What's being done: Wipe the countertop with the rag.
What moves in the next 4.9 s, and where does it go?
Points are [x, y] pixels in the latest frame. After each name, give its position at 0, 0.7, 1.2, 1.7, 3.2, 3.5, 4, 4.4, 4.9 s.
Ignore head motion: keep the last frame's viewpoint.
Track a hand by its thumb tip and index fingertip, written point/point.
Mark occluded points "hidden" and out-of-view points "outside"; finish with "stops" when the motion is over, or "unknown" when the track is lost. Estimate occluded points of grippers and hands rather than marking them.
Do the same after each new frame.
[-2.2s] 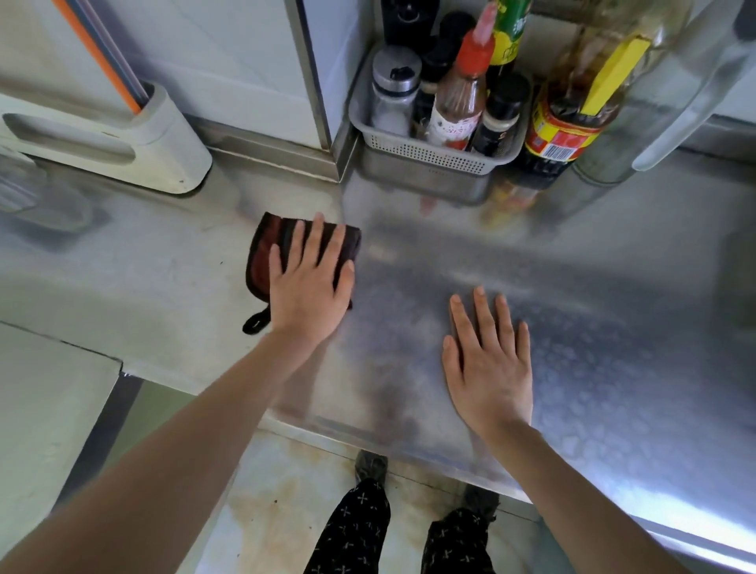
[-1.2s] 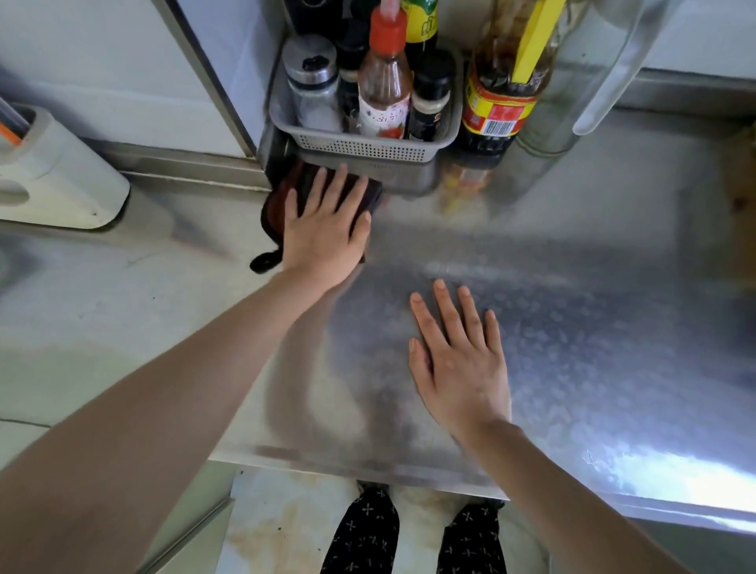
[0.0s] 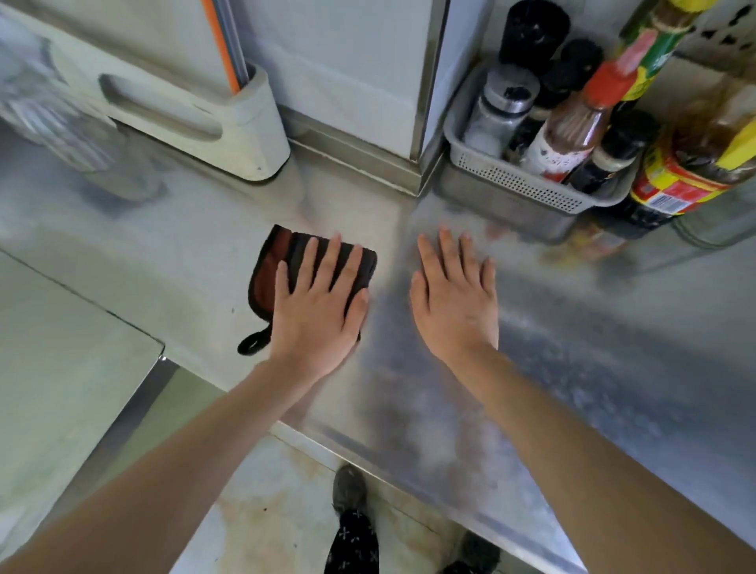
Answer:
dark gray and red rag: [311, 282] [333, 224] [304, 281] [248, 303] [207, 329] [195, 274] [230, 266] [222, 263] [232, 238]
left hand: [359, 291]/[352, 250] [380, 229]/[373, 192] [350, 289]/[342, 249] [298, 304]/[287, 262] [263, 322]/[242, 283] [249, 265]/[229, 229] [280, 250]/[259, 217] [148, 346]/[141, 308] [56, 463]/[54, 423]
right hand: [419, 272]/[426, 233] [420, 272]/[427, 236] [420, 273]/[426, 236] [420, 272]/[425, 236] [359, 276]/[379, 242] [362, 278]/[380, 247] [362, 280]/[379, 251] [337, 276]/[343, 250] [166, 266]/[196, 206]

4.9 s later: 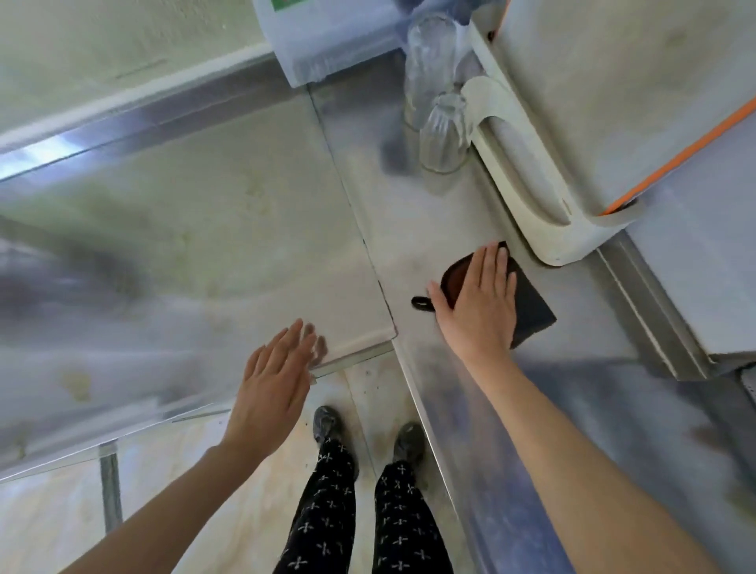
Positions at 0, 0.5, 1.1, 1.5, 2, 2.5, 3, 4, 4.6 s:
dark gray and red rag: [495, 297] [485, 350] [398, 273] [410, 314] [574, 354] [375, 252] [353, 208] [308, 166] [252, 182]
left hand: [307, 366]/[312, 333] [320, 347]/[315, 303] [323, 347]/[320, 303] [320, 349]/[317, 306] [320, 346]/[315, 303] [316, 343]/[314, 300] [272, 279]/[264, 249] [274, 283]/[257, 256] [217, 234]/[184, 217]
right hand: [436, 282]/[484, 249] [444, 352]/[482, 317] [371, 281]/[370, 251] [371, 327]/[391, 285] [541, 339]/[581, 319] [349, 258]/[347, 236] [324, 222]/[329, 190] [284, 184]/[284, 154] [243, 212]/[224, 191]

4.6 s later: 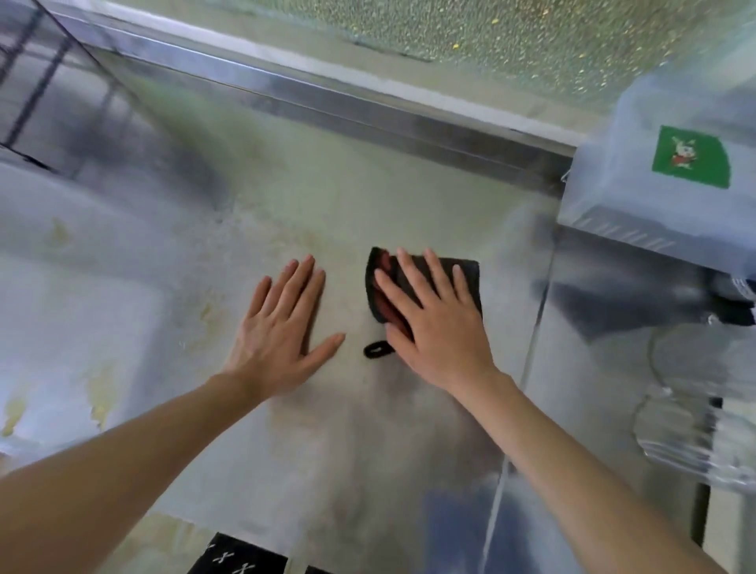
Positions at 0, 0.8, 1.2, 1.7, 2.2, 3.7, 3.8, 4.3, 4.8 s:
dark gray and red rag: [422, 293] [394, 204] [406, 192] [388, 264] [316, 387] [141, 439] [175, 421] [237, 360] [313, 333]
left hand: [343, 330]/[318, 268] [338, 331]/[318, 272] [334, 328]/[316, 276] [249, 384]/[248, 335] [211, 417]/[217, 364] [37, 403]/[52, 352] [42, 401]/[54, 351] [49, 398]/[64, 355] [128, 324]/[132, 275]
right hand: [388, 319]/[382, 270] [353, 218]/[359, 176] [363, 201]/[370, 159] [344, 264]/[361, 225] [277, 392]/[296, 342] [101, 457]/[111, 403] [141, 434]/[155, 382] [197, 354]/[226, 315] [275, 326]/[307, 292]

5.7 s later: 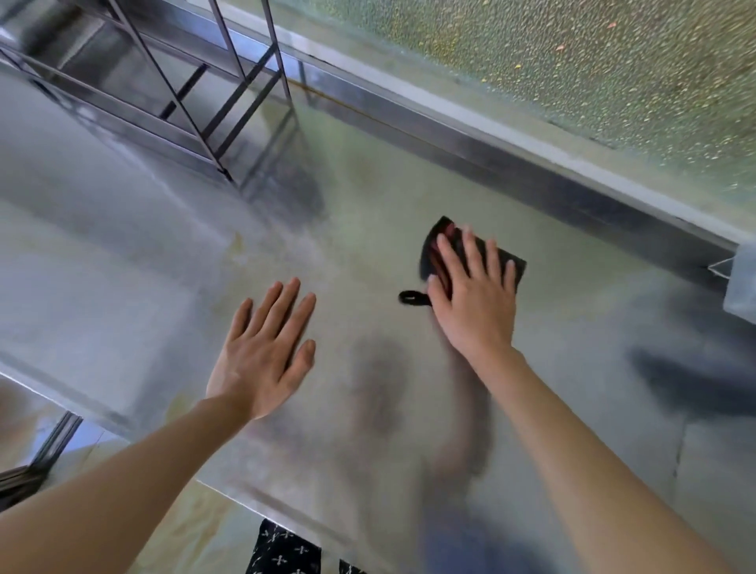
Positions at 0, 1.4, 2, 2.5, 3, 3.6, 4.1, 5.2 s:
dark gray and red rag: [470, 267] [429, 388] [430, 385] [396, 428] [398, 329] [426, 304] [459, 204] [392, 269]
left hand: [311, 338]/[306, 294] [373, 369]/[378, 306] [385, 343]/[396, 324] [407, 417]/[398, 377] [348, 364]/[360, 347] [319, 304]/[321, 265] [321, 301]/[319, 265] [318, 301]/[310, 260]
right hand: [432, 277]/[442, 240] [452, 368]/[430, 356] [481, 389]/[488, 370] [463, 442]/[468, 357] [425, 391]/[415, 390] [387, 299]/[427, 260] [427, 202]/[462, 166] [365, 283]/[378, 236]

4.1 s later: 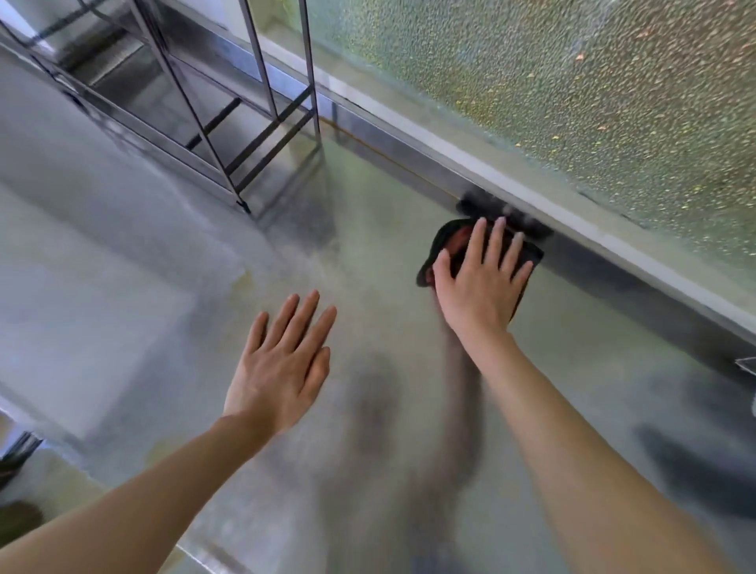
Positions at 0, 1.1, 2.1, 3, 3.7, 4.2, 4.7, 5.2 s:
dark gray and red rag: [478, 260] [403, 323] [314, 478] [253, 445] [244, 342] [257, 274] [294, 240] [324, 210]
left hand: [324, 349]/[327, 309] [322, 352]/[319, 304] [138, 363]/[168, 312] [141, 359]/[164, 309] [146, 359]/[171, 315] [178, 291]/[177, 249] stops
right hand: [446, 255]/[485, 222] [373, 335]/[392, 285] [280, 457]/[346, 444] [223, 428]/[281, 404] [208, 349]/[238, 302] [223, 286]/[243, 243] [263, 251]/[277, 210] [297, 214]/[305, 178]

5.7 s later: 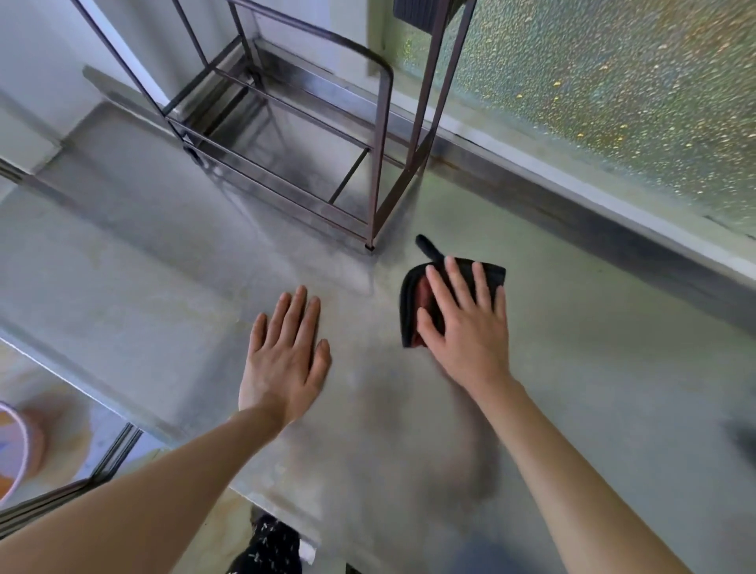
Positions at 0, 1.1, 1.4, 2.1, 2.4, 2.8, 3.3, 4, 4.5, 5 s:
dark gray and red rag: [452, 302] [356, 414] [262, 441] [276, 342] [351, 317] [350, 306] [307, 344] [247, 417] [155, 356] [157, 317]
left hand: [324, 338]/[311, 294] [198, 366]/[225, 334] [196, 366]/[226, 333] [197, 364]/[226, 329] [199, 364]/[226, 329] [198, 365]/[226, 331] [196, 364]/[224, 333] [212, 388]/[229, 349] [205, 387]/[213, 341] [185, 359]/[208, 321]
right hand: [424, 311]/[434, 272] [326, 402]/[371, 377] [234, 437]/[271, 398] [247, 338]/[278, 304] [324, 302]/[363, 282] [322, 296]/[357, 272] [279, 333]/[315, 305] [339, 405]/[370, 376] [333, 403]/[372, 373] [259, 352]/[302, 325]

